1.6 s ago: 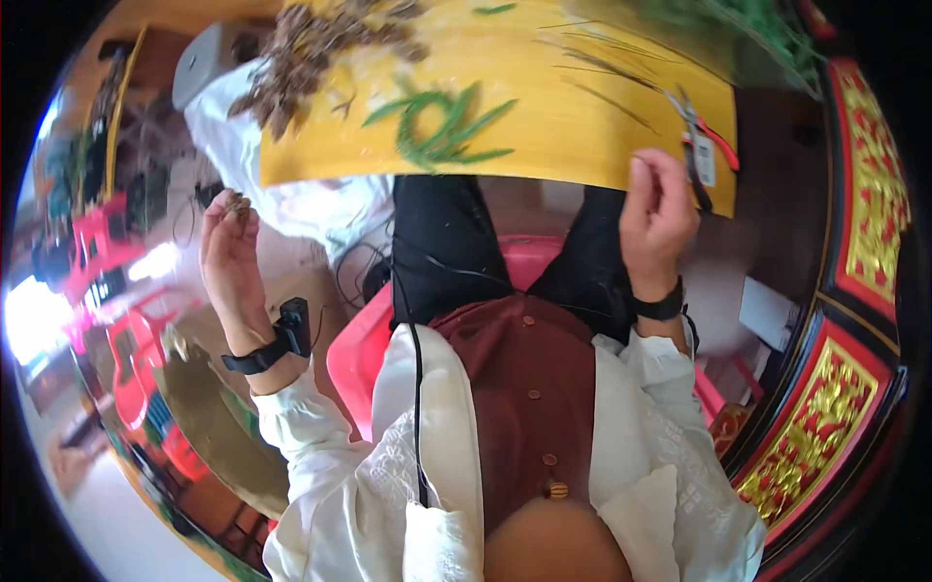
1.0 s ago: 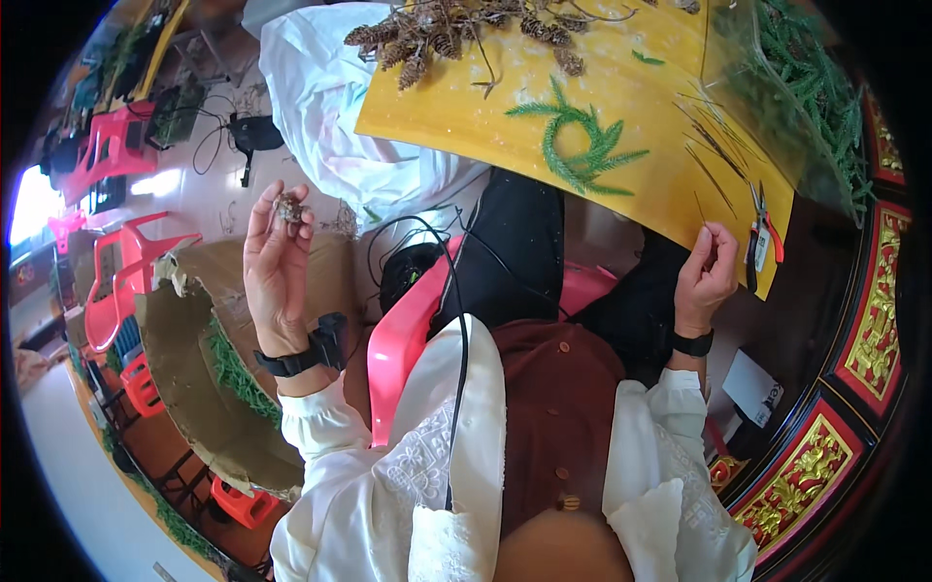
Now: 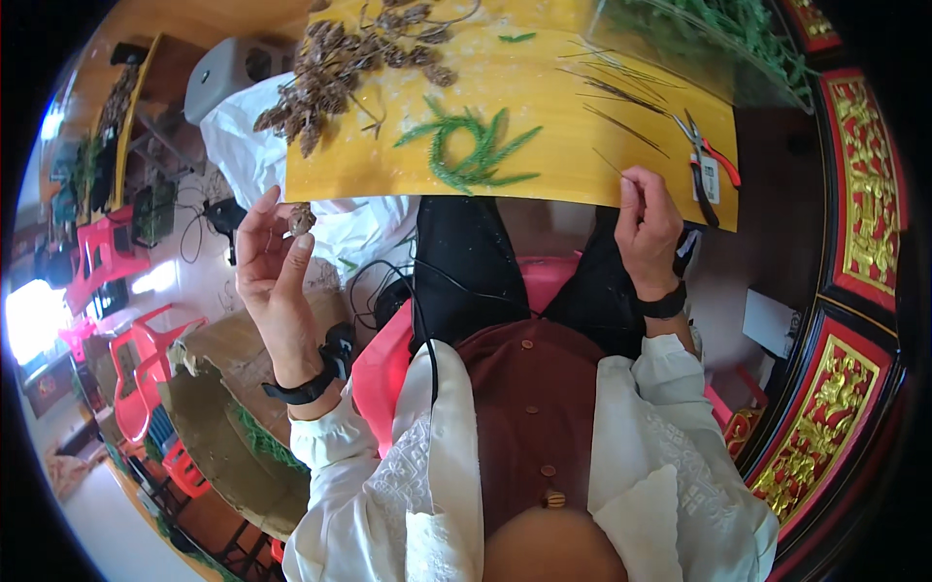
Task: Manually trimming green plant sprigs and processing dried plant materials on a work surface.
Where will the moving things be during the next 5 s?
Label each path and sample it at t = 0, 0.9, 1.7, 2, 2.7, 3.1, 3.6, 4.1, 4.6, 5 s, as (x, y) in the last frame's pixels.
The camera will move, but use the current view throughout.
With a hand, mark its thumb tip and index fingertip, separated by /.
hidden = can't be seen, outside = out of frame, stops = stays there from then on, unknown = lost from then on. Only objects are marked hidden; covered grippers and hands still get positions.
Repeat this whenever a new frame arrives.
small brown pine cone: (300, 220) (509, 59) (608, 258) (677, 493) (700, 569) hidden hidden hidden hidden hidden
small brown pine cone: hidden hidden outside outside outside outside outside (506, 7) (500, 69) (477, 149)
thin wire piece: (609, 163) (602, 158) (633, 224) (701, 389) (718, 567) (710, 537) (679, 448) (577, 268) (628, 182) (524, 188)
left hand: (307, 238)/(272, 194) (501, 71)/(506, 46) (604, 286)/(615, 233) (609, 341)/(632, 276) (579, 274)/(590, 243) (581, 279)/(593, 246) (479, 69)/(473, 36) outside (505, 90)/(507, 39) (496, 181)/(467, 100)
right hand: (631, 180)/(633, 174) (621, 189)/(621, 178) (594, 269)/(591, 256) (654, 512)/(663, 496) (698, 564)/(701, 564) (687, 559)/(684, 556) (701, 475)/(693, 455) (621, 293)/(599, 265) (662, 205)/(656, 194) (555, 205)/(570, 197)

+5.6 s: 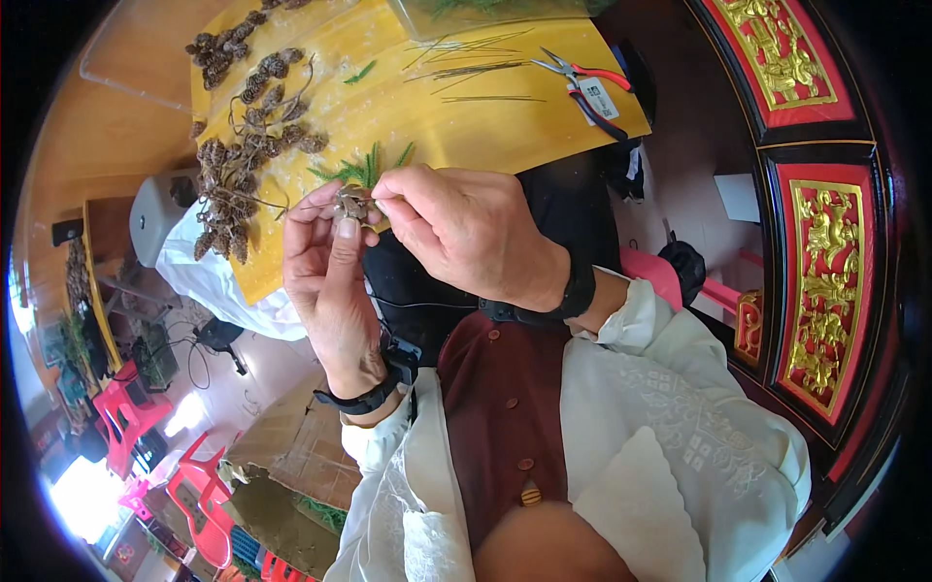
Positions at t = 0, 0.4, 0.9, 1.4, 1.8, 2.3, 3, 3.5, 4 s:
small brown pine cone: (352, 204) (366, 200) (349, 209) (371, 215) (385, 212) (372, 229) (412, 218) (425, 220) (393, 221)
thin wire piece: (360, 199) (359, 194) (338, 209) (358, 211) (371, 205) (346, 216) (395, 186) (430, 167) (413, 185)
left hand: (348, 220)/(333, 189) (359, 212)/(347, 185) (320, 219)/(328, 188) (343, 218)/(359, 188) (356, 210)/(370, 191) (348, 228)/(353, 193) (404, 215)/(397, 191) (421, 210)/(444, 211) (387, 208)/(407, 209)
right hand: (393, 204)/(394, 192) (399, 201)/(403, 192) (395, 207)/(401, 195) (420, 185)/(422, 178) (436, 181)/(434, 173) (422, 189)/(405, 174) (399, 199)/(395, 195) (436, 178)/(429, 186) (422, 193)/(421, 199)

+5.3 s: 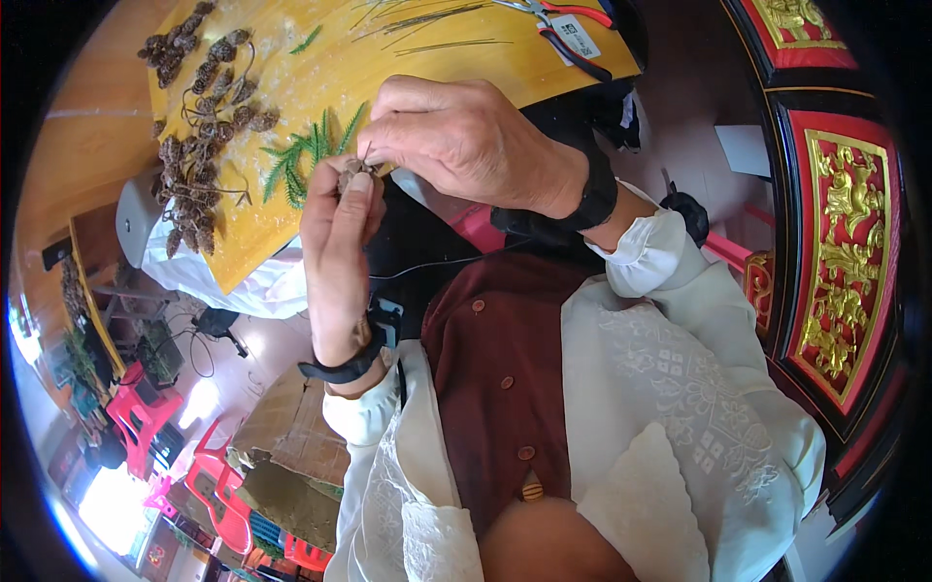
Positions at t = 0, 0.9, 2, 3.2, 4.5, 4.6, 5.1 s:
small brown pine cone: (354, 175) (396, 189) (413, 150) (336, 188) (370, 176) (373, 178) (386, 191)
green sprig wreath: (310, 160) (310, 160) (310, 160) (284, 146) (345, 170) (347, 169) (344, 158)
thin wire piece: (366, 154) (414, 194) (410, 105) hidden hidden hidden (355, 148)
left hand: (369, 182)/(378, 171) (385, 184)/(425, 181) (339, 175)/(320, 165) (264, 168)/(245, 179) (314, 173)/(309, 153) (311, 170)/(308, 151) (293, 166)/(293, 152)
right hand: (392, 150)/(379, 149) (418, 166)/(404, 158) (429, 121)/(419, 134) (331, 167)/(336, 155) (360, 148)/(367, 145) (364, 149)/(373, 144) (365, 156)/(380, 141)

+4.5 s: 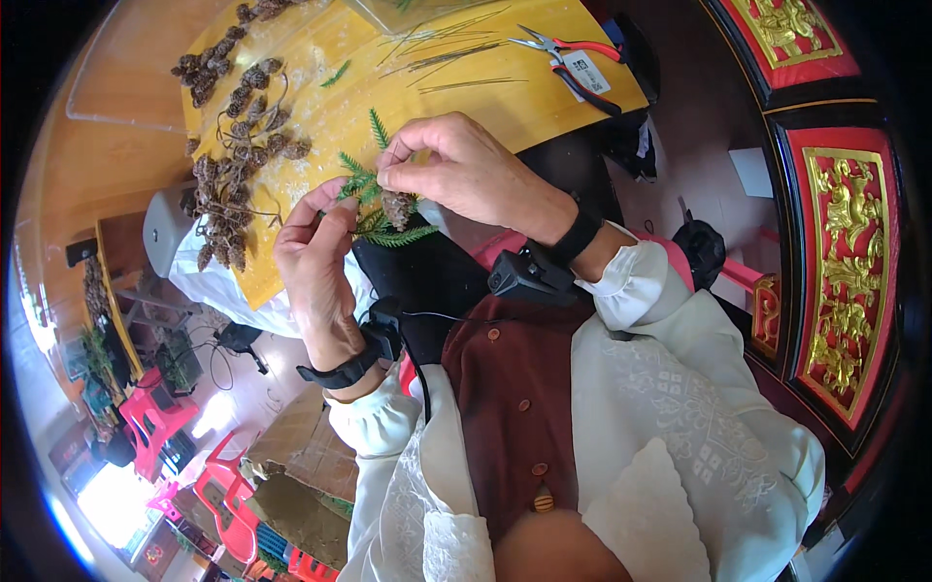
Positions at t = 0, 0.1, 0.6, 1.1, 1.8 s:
small brown pine cone: (398, 207) (401, 209) (412, 221) (398, 217) (376, 212)
left hand: (346, 201)/(341, 182) (343, 198)/(340, 180) (326, 193)/(327, 180) (335, 191)/(334, 181) (319, 198)/(332, 177)
right hand: (389, 181)/(395, 177) (393, 181)/(400, 177) (394, 188)/(407, 175) (396, 184)/(410, 174) (394, 198)/(373, 139)

